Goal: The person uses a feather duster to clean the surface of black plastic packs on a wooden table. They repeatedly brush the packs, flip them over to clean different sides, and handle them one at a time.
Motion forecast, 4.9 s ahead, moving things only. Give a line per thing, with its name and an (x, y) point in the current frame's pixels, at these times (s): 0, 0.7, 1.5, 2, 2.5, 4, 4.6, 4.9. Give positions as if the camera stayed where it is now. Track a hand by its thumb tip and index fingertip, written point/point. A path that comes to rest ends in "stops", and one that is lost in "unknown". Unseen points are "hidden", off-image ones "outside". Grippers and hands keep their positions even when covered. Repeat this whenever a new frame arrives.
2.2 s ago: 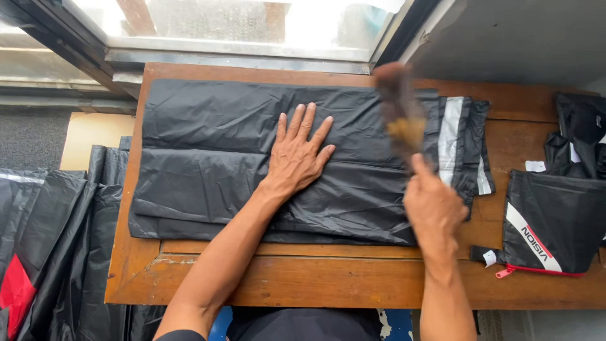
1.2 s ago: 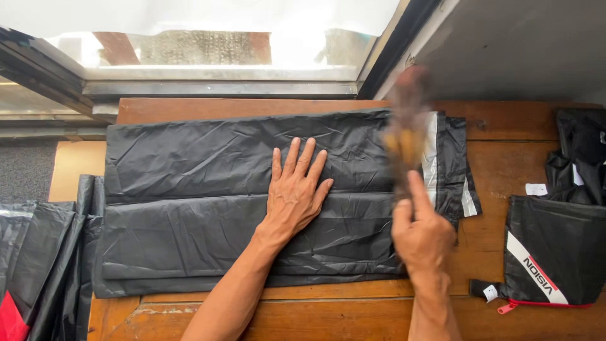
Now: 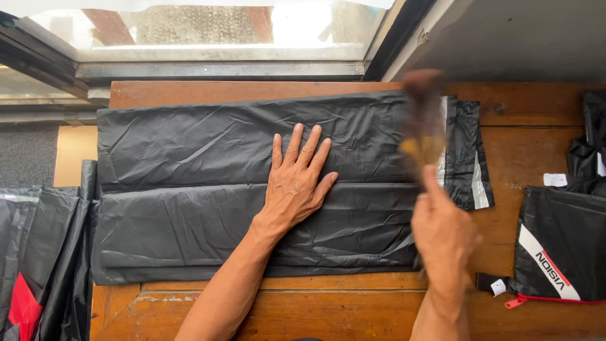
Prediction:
brown and yellow feather duster: (423, 150) (454, 147) (416, 148) (422, 154) (429, 144) (157, 98) (310, 167) (329, 283)
left hand: (337, 172)/(330, 142) (340, 178)/(333, 144) (338, 182)/(331, 145) (340, 177)/(332, 140) (344, 177)/(337, 142) (317, 236)/(322, 202) (256, 252)/(274, 227) (190, 245)/(211, 233)
right hand: (430, 197)/(429, 171) (449, 190)/(456, 163) (415, 196)/(424, 169) (422, 201)/(426, 173) (430, 186)/(432, 161) (198, 118)/(180, 112) (344, 217)/(340, 184) (372, 326)/(356, 296)

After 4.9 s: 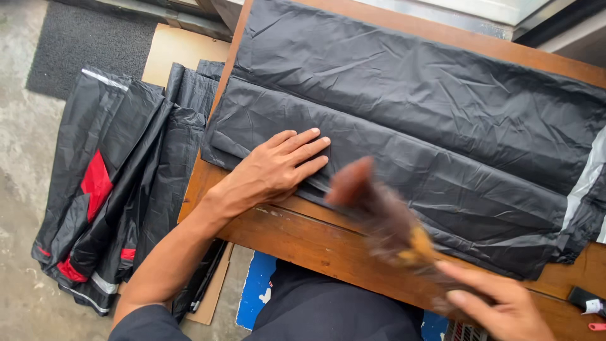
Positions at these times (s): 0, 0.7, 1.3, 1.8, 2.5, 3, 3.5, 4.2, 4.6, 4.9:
brown and yellow feather duster: (412, 244) (405, 198) (497, 255) (338, 201) (540, 234) (350, 209) (475, 220) (410, 234) (378, 183) (479, 194)
folded black plastic rain pants with silver stripes: (402, 134) (413, 133) (433, 137) (446, 137) (451, 137) (453, 136) (444, 132) (435, 130) (424, 127) (421, 125)
left hand: (303, 163)/(324, 158) (320, 139)/(324, 140) (326, 156)/(339, 150) (338, 171)/(367, 155) (370, 142)/(399, 136) (373, 157)/(395, 151) (371, 154)/(396, 146) (373, 141)/(394, 132) (393, 132)/(416, 131) (399, 127)/(411, 138)
right hand: (452, 296)/(439, 265) (397, 220)/(401, 205) (490, 260)/(486, 279) (359, 247)/(360, 215) (504, 266)/(529, 251) (379, 260)/(376, 226) (448, 268)/(474, 246) (438, 288)/(444, 257) (393, 234)/(394, 204) (478, 222)/(486, 194)

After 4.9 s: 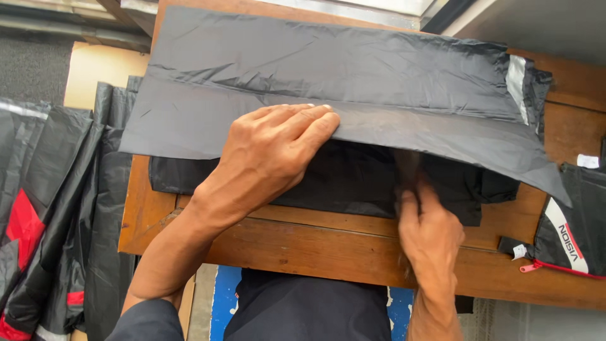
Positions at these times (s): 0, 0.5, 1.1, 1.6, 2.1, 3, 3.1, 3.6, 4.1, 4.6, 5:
brown and yellow feather duster: (408, 169) (432, 195) (457, 223) (298, 256) (472, 172) (467, 156) (499, 151) (390, 144) (530, 144) (475, 101) (447, 111)
folded black plastic rain pants with silver stripes: (339, 112) (346, 116) (352, 117) (358, 119) (338, 134) (323, 141) (323, 141) (312, 139) (344, 126) (335, 123) (335, 123)
left hand: (311, 115)/(325, 124) (314, 135)/(325, 144) (304, 161)/(317, 158) (304, 195)/(322, 163) (289, 214)/(310, 196) (329, 231)/(344, 198) (347, 211)/(366, 175) (386, 135)/(396, 87) (431, 109)/(434, 64) (382, 94)/(381, 59) (380, 90)/(381, 55)
right hand: (410, 194)/(415, 168) (280, 196)/(278, 200) (450, 252)/(463, 233) (345, 278)/(329, 262) (474, 232)/(487, 211) (456, 209)/(469, 187) (472, 207)/(493, 189) (401, 197)/(404, 172) (511, 201)/(528, 175) (472, 151)/(469, 128) (455, 158)/(452, 135)

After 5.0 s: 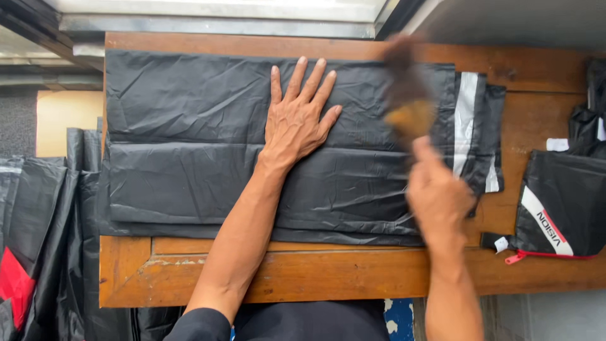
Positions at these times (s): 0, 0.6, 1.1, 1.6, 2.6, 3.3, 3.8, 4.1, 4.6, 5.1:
brown and yellow feather duster: (410, 117) (468, 145) (442, 129) (426, 104) (216, 180) (156, 125) (187, 178) (200, 274) (304, 251) (333, 208)
folded black plastic rain pants with silver stripes: (298, 148) (298, 148) (298, 148) (298, 148) (298, 148) (259, 152) (244, 175) (259, 181) (285, 170) (291, 158)
left hand: (340, 107)/(335, 72) (334, 97)/(327, 60) (331, 94)/(324, 56) (330, 96)/(322, 57) (363, 120)/(346, 109) (20, 126)/(76, 97) outside/(55, 101) outside/(17, 118) (215, 265)/(214, 251) (212, 243)/(228, 222)
right hand: (424, 163)/(419, 140) (462, 192)/(470, 171) (436, 181)/(443, 155) (418, 154)/(426, 129) (267, 217)/(278, 218) (186, 188)/(175, 150) (217, 236)/(204, 199) (267, 285)/(236, 271) (362, 272)/(345, 237) (387, 227)/(376, 214)

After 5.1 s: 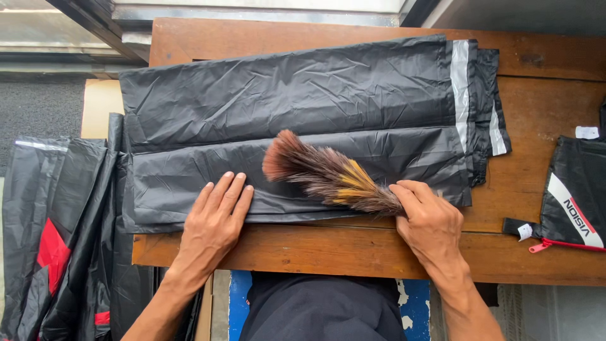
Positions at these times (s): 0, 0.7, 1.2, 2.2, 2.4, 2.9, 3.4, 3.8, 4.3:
brown and yellow feather duster: (350, 185) (478, 203) (447, 82) (474, 155) (491, 139) (452, 146) (454, 146) (453, 145) (459, 143)
folded black plastic rain pants with silver stripes: (312, 135) (276, 234) (297, 142) (296, 127) stops
left hand: (235, 207)/(251, 188) (141, 234)/(169, 203) (238, 72)/(235, 63) (402, 156)/(396, 104) (402, 157)/(397, 104) (403, 141)/(400, 94) (405, 142)/(402, 94) (406, 140)/(401, 94) (410, 137)/(406, 90)
right hand: (404, 204)/(393, 191) (580, 271)/(539, 199) (457, 155)/(479, 119) (476, 200)/(478, 180) (479, 193)/(493, 170) (443, 193)/(456, 175) (442, 192)/(457, 177) (442, 191)/(457, 176) (446, 188)/(460, 173)

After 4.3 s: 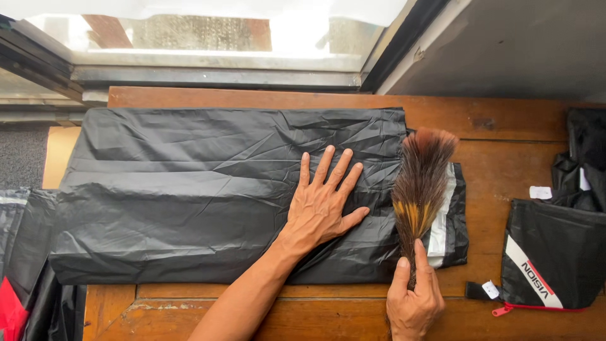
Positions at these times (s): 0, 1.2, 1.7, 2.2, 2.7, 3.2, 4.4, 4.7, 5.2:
brown and yellow feather duster: (416, 214) (436, 176) (423, 173) (375, 198) (375, 198) (361, 233) (322, 221) (395, 162) (376, 139)
folded black plastic rain pants with silver stripes: (258, 196) (278, 207) (281, 202) (285, 195) stops
left hand: (368, 210)/(361, 165) (341, 177)/(332, 139) (343, 176)/(334, 139) (345, 176)/(339, 139) (309, 186)/(302, 149) (319, 210)/(313, 175) (283, 187)/(294, 152) (291, 170)/(297, 148) (289, 167)/(281, 135)
right hand: (406, 260)/(418, 244) (434, 221)/(439, 204) (420, 220)/(427, 200) outside (438, 266)/(435, 264) (361, 273)/(376, 238) (335, 251)/(326, 224) (389, 189)/(393, 165) (372, 168)/(375, 145)

